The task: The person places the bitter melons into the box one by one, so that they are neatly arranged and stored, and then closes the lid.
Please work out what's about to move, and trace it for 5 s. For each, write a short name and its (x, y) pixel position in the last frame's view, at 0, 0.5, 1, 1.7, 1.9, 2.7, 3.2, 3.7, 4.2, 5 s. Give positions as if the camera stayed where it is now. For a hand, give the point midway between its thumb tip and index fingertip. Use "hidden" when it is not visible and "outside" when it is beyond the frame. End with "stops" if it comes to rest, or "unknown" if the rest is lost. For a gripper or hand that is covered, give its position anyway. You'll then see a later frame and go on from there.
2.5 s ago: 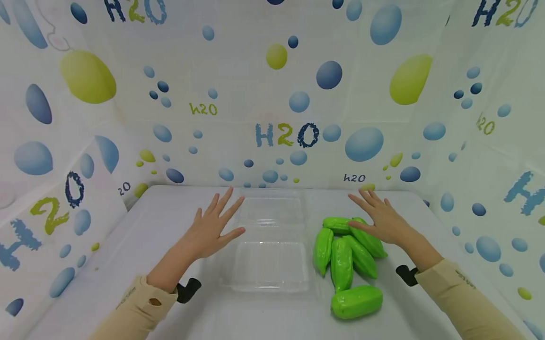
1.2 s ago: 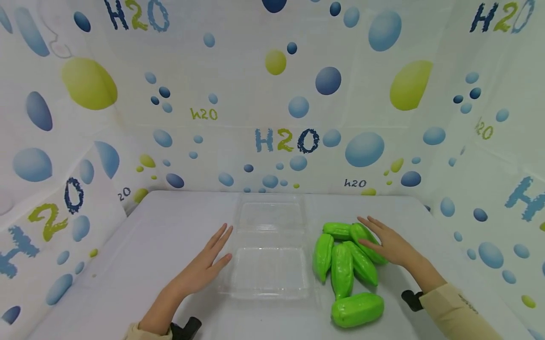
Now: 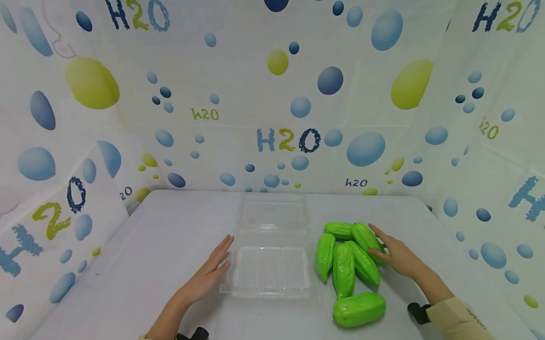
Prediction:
green bitter melon: (369, 243) (368, 243) (369, 241) (365, 233) (363, 231) (355, 231) (341, 237) (330, 232) (311, 229) (290, 233)
right hand: (362, 237) (363, 238) (363, 236) (358, 227) (357, 226) (347, 223) (333, 227) (323, 222) (303, 217) (281, 222)

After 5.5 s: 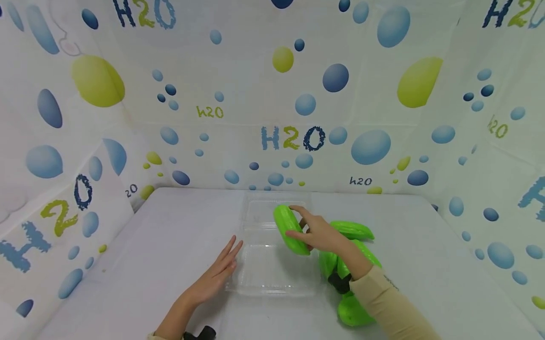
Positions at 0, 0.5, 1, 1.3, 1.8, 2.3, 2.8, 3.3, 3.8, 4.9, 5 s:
green bitter melon: (291, 230) (287, 231) (274, 240) (269, 247) (263, 254) (259, 260) (257, 261) (251, 261) stops
right hand: (280, 220) (276, 222) (263, 230) (258, 236) (252, 243) (249, 249) (249, 249) (245, 249) (245, 247) (251, 238) (252, 236)

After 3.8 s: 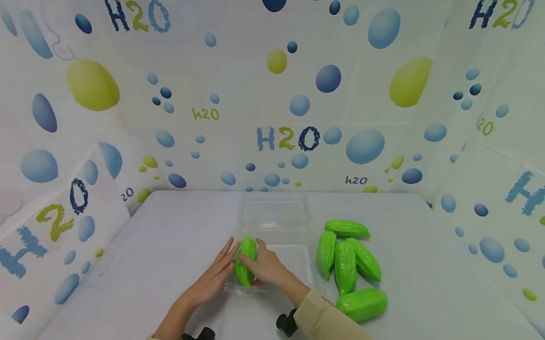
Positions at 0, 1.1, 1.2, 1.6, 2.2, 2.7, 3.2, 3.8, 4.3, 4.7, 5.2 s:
right hand: (243, 247) (249, 238) (249, 236) (254, 233) (262, 227) (274, 221) (291, 214) (308, 213) (320, 211) (331, 205) (339, 205)

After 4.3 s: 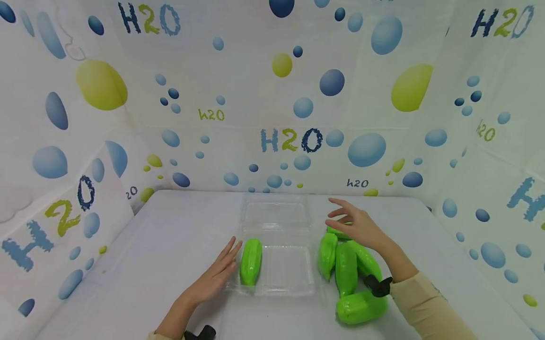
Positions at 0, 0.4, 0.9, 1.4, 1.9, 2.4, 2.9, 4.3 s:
right hand: (321, 211) (332, 206) (340, 207) (343, 205) (344, 211) (345, 218) (345, 223) (341, 229)

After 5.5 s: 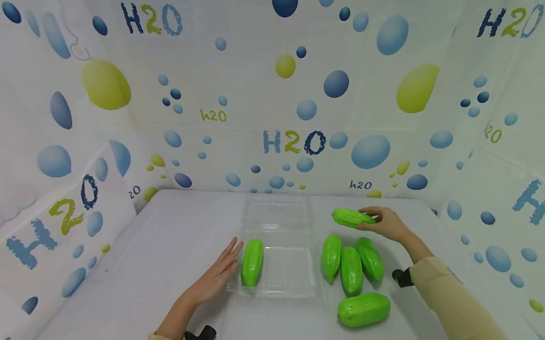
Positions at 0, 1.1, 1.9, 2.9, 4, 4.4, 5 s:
green bitter melon: (354, 218) (333, 215) (312, 222) (297, 227) (287, 233) (286, 240) (285, 245)
right hand: (351, 219) (330, 216) (309, 221) (294, 227) (284, 233) (281, 239) (280, 244)

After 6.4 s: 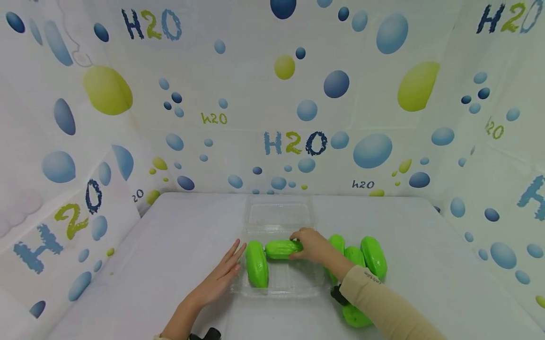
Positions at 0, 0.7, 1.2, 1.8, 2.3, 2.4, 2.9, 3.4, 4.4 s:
right hand: (283, 250) (285, 245) (284, 239) (292, 228) (308, 225) (311, 225) (327, 224) (342, 226) (360, 236)

